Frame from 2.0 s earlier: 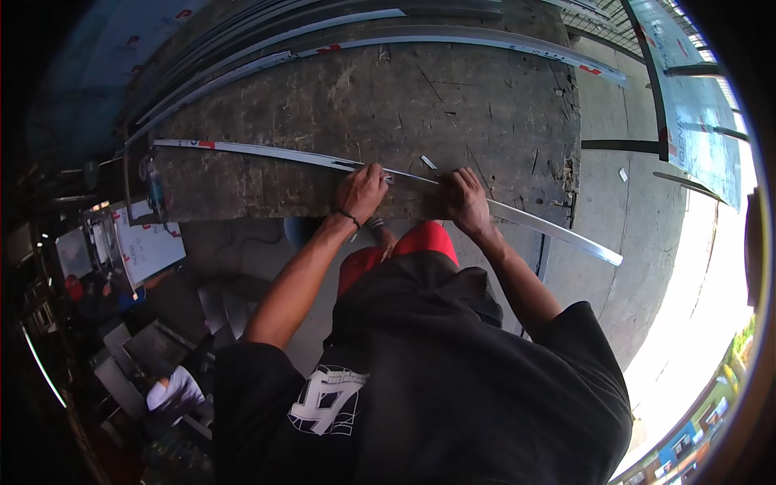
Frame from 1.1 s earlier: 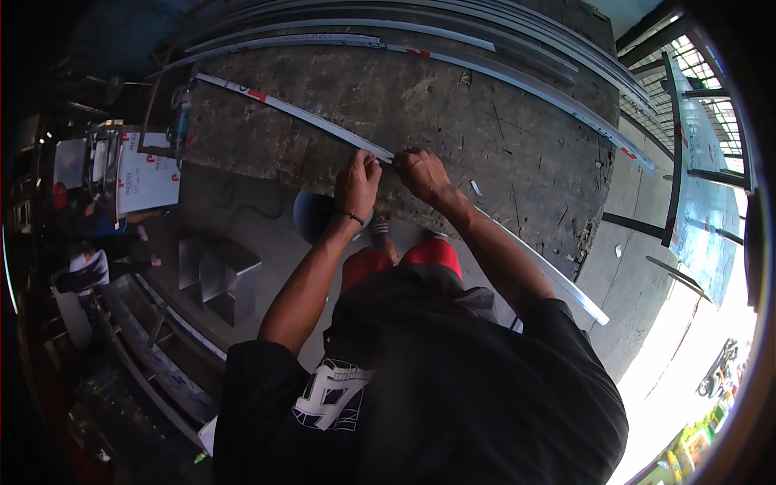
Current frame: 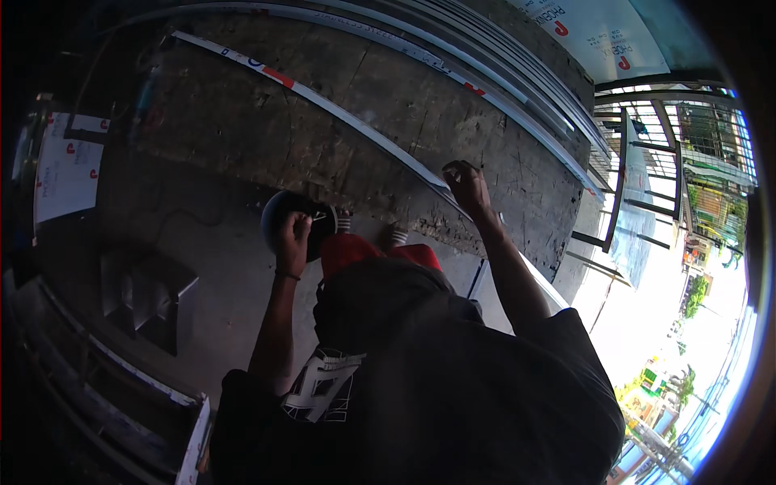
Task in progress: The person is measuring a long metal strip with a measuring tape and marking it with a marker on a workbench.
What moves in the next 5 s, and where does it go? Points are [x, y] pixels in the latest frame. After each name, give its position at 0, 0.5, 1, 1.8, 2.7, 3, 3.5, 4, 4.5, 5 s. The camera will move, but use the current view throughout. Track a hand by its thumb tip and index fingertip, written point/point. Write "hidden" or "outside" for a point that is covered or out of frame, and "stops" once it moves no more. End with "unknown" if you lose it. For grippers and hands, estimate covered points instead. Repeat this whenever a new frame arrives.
long metal strip: [432, 179] [441, 188] [438, 185] [432, 181] [435, 176] [428, 174] [423, 176] [420, 171] [408, 160] [404, 155]
long thin ribbon of protective film: hidden hidden hidden hidden hidden hidden hidden [403, 138] [345, 87] [231, 49]
left hand: [307, 215]/[306, 218] [286, 240]/[281, 240] [288, 241]/[281, 242] [289, 239]/[286, 241] [277, 221]/[277, 219] [275, 215]/[276, 213] [374, 166]/[372, 157] [396, 140]/[395, 137] [343, 96]/[341, 101] [239, 54]/[246, 59]
right hand: [444, 172]/[444, 166] [450, 190]/[450, 182] [453, 190]/[449, 183] [447, 175]/[444, 172] [449, 178]/[448, 178] [441, 179]/[442, 178] [428, 164]/[425, 163] [419, 142]/[418, 138] [398, 156]/[397, 147] [397, 152]/[396, 142]

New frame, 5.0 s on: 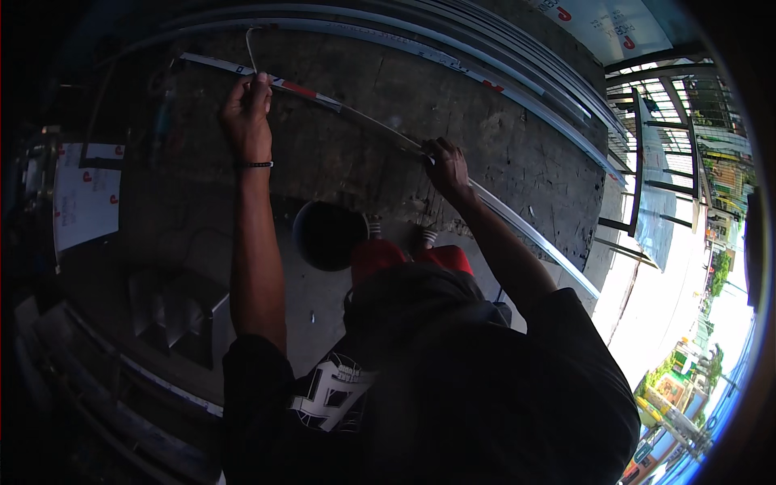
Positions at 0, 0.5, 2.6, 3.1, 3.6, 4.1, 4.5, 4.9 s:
long metal strip: [434, 158] [424, 152] [378, 129] [418, 158] [446, 195] [472, 208] [490, 195] [502, 195]
long thin ribbon of protective film: [255, 65] [132, 46] [311, 230] hidden hidden hidden hidden hidden
left hand: [263, 70]/[271, 74] [144, 39]/[151, 43] [328, 245]/[326, 251] [289, 242]/[295, 248] [296, 237]/[303, 245] [386, 294]/[386, 304] [416, 306]/[414, 314] [452, 292]/[448, 299]
right hand: [426, 154]/[425, 145] [422, 154]/[423, 141] [349, 109]/[354, 96] [460, 162]/[467, 159] [562, 253]/[567, 255] [576, 262]/[572, 269] [600, 264]/[603, 258] [610, 246]/[609, 248]

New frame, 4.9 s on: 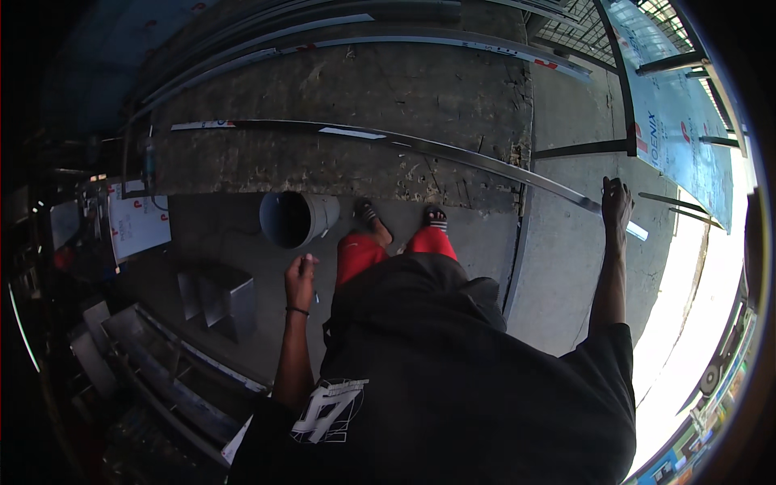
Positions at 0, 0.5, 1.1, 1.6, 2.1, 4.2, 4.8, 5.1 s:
long metal strip: [410, 142] [398, 137] [395, 137] [396, 139] [395, 139] [315, 127] [250, 131] [250, 131]
left hand: [309, 250]/[317, 259] [309, 188]/[317, 198] [287, 164]/[295, 175] [335, 147]/[340, 158] [356, 140]/[355, 138] [275, 219]/[272, 223] [223, 199]/[230, 200] [220, 194]/[224, 195]
right hand: [604, 180]/[607, 184] [392, 134]/[391, 128] [400, 140]/[396, 133] [394, 142]/[391, 133] [377, 134]/[376, 127] [327, 129]/[332, 128] [229, 186]/[231, 184] [228, 190]/[231, 188]

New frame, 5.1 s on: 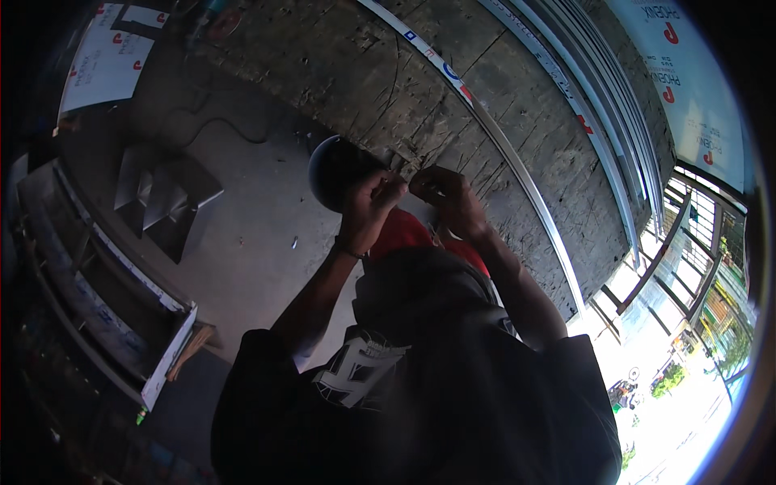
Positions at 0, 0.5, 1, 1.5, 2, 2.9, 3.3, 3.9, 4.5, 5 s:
left hand: [400, 181]/[401, 183] [376, 185]/[378, 187] [398, 177]/[394, 177] [326, 195]/[320, 197] [359, 163]/[352, 166] [404, 124]/[397, 129] [408, 129]/[402, 133] [416, 111]/[409, 116] [454, 65]/[454, 58] [374, 148]/[372, 152]
right hand: [419, 186]/[415, 180] [438, 184]/[433, 176] [433, 184]/[425, 176] [484, 115]/[485, 113] [472, 95]/[473, 95] [472, 104]/[474, 96] [463, 89]/[469, 100] [463, 83]/[464, 85] [468, 74]/[465, 71] [458, 118]/[459, 113]

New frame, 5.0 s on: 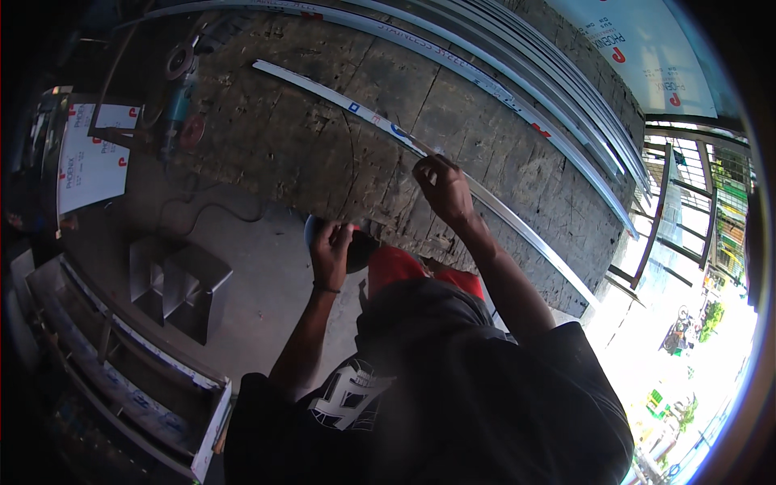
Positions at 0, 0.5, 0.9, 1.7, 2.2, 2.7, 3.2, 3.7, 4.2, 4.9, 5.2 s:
long metal strip: [477, 189] [482, 193] [479, 189] [477, 187] [484, 193] [483, 193] [495, 209] [494, 225] [500, 256] [501, 270] [499, 269]
short printed piece of protective film: hidden hidden hidden [406, 136] [403, 124] [401, 127] [372, 125] hidden hidden hidden hidden
left hand: [350, 220]/[350, 223] [334, 256]/[326, 248] [334, 250]/[329, 247] [358, 201]/[358, 195] [409, 105]/[405, 110] [409, 110]/[402, 116] [365, 96]/[363, 108] [307, 154]/[317, 159] [349, 292]/[352, 284] [398, 248]/[388, 247] [414, 219]/[408, 215]
right hand: [416, 171]/[415, 166] [429, 147]/[427, 146] [411, 133]/[409, 133] [423, 142]/[425, 132] [437, 167]/[441, 153] [434, 167]/[439, 152] [425, 164]/[432, 149] [417, 176]/[418, 175] [442, 233]/[442, 216] [443, 236]/[453, 219] [453, 220]/[475, 201]

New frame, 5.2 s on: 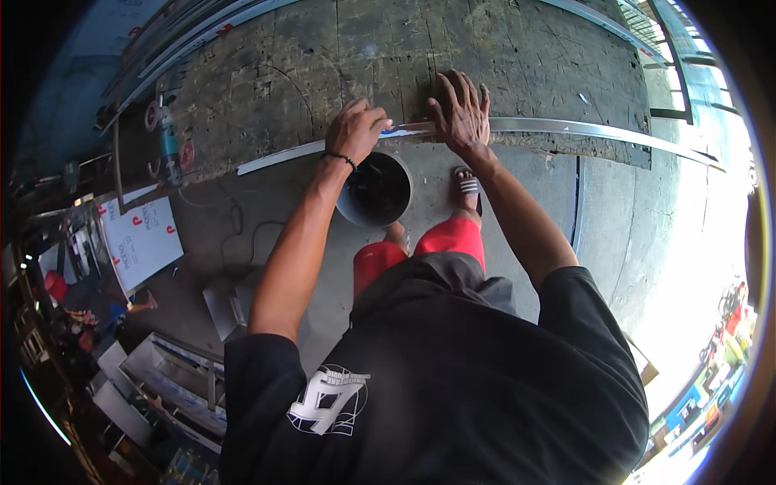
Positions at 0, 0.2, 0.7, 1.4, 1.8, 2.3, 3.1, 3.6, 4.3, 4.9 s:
left hand: [387, 117]/[381, 117] [394, 114]/[389, 113] [398, 120]/[393, 118] [398, 122]/[392, 120] [400, 124]/[395, 121] [400, 129]/[394, 125] [377, 135]/[382, 130] [410, 120]/[403, 121] [415, 122]/[407, 120] [415, 125]/[407, 124]

